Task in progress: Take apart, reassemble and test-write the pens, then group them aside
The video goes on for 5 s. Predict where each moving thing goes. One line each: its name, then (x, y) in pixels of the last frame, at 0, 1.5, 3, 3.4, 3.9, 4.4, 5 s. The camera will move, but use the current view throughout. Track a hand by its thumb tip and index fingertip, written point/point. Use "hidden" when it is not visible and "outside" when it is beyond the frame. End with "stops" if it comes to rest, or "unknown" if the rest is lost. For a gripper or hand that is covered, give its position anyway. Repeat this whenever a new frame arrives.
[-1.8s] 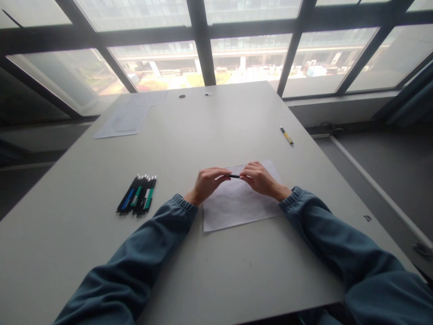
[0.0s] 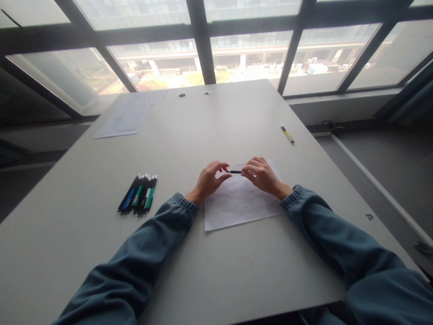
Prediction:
left hand: (231, 174)/(229, 169) (232, 176)/(230, 171) (233, 177)/(230, 171) (230, 175)/(226, 180) (233, 179)/(229, 179) (232, 178)/(229, 178) (227, 170)/(224, 176)
right hand: (242, 173)/(244, 175) (242, 174)/(244, 176) (242, 174)/(244, 176) (242, 175)/(243, 177) (242, 176)/(243, 178) (242, 175)/(244, 176) (251, 161)/(249, 156)

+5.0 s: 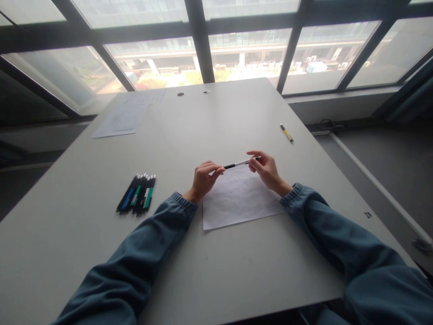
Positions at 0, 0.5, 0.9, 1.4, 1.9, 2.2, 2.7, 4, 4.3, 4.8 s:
white pen with black grip: (241, 163) (258, 162) (262, 166) (265, 165) (266, 158) (262, 164) (258, 167) (253, 170) (246, 174) (240, 166)
left hand: (226, 169)/(223, 175) (217, 163)/(223, 169) (215, 162)/(221, 168) (222, 168)/(227, 162) (226, 174)/(230, 173) (229, 176)/(231, 173) (229, 176)/(231, 173) (227, 171)/(230, 161) (231, 177)/(231, 176) (227, 171)/(226, 170)
right hand: (250, 160)/(248, 155) (267, 145)/(262, 155) (273, 144)/(272, 159) (266, 149)/(260, 148) (259, 152)/(258, 156) (243, 167)/(248, 170) (245, 172)/(250, 174) (244, 168)/(246, 169) (240, 178)/(240, 174) (256, 157)/(245, 163)

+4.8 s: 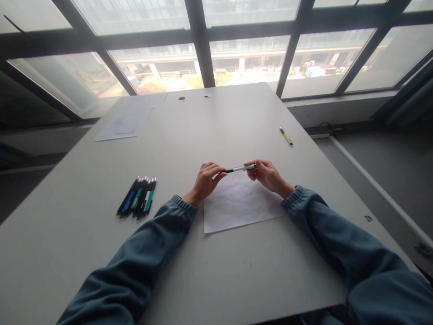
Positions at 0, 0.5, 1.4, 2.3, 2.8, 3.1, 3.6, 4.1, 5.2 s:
white pen with black grip: (240, 169) (236, 166) (265, 139) (286, 138) stops
left hand: (227, 174)/(226, 173) (220, 167)/(220, 167) (214, 162)/(214, 152) (216, 162)/(218, 160) (215, 162)/(218, 161) (216, 163)/(218, 161) (216, 164)/(220, 163) (214, 166)/(220, 164) (211, 170)/(222, 170)
right hand: (256, 161)/(245, 166) (251, 164)/(249, 165) (278, 146)/(276, 149) (291, 150)/(290, 153) (291, 146)/(290, 149) stops

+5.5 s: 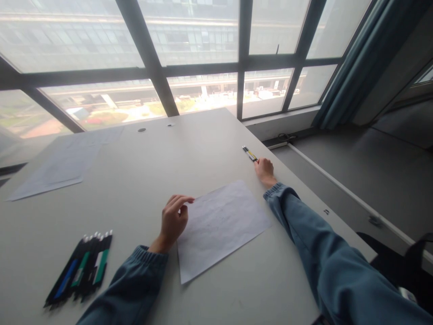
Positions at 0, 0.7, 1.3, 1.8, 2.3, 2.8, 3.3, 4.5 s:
black pen: (64, 272) (64, 272) (64, 272) (64, 272) (64, 272) (68, 267) (71, 263) (123, 227)
left hand: (183, 205)/(194, 204) (185, 203)/(193, 202) (185, 205)/(194, 205) (195, 212)/(204, 213) (197, 214)/(205, 212) (122, 213)/(121, 211) (93, 245)/(82, 245) (104, 219)/(98, 211)
right hand: (255, 162)/(256, 164) (258, 166)/(255, 167) (229, 188)/(225, 188) (226, 199)/(224, 201) (227, 199)/(224, 201) (227, 200)/(225, 202) (228, 200)/(227, 202) (223, 198)/(222, 200)

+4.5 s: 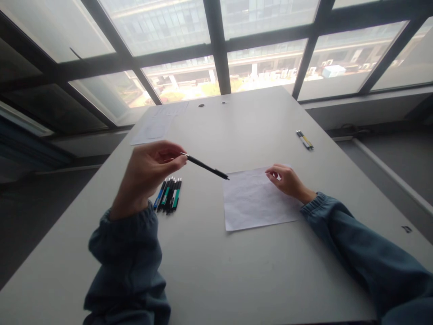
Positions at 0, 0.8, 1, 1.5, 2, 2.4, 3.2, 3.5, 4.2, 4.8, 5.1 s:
black pen: (205, 166) (256, 168) stops
left hand: (190, 160)/(185, 154) (241, 175)/(240, 173) (241, 174)/(240, 172) (239, 173)/(240, 171) (238, 173)/(239, 171) stops
right hand: (268, 175)/(266, 176) (275, 167)/(271, 164) (274, 167)/(274, 166) stops

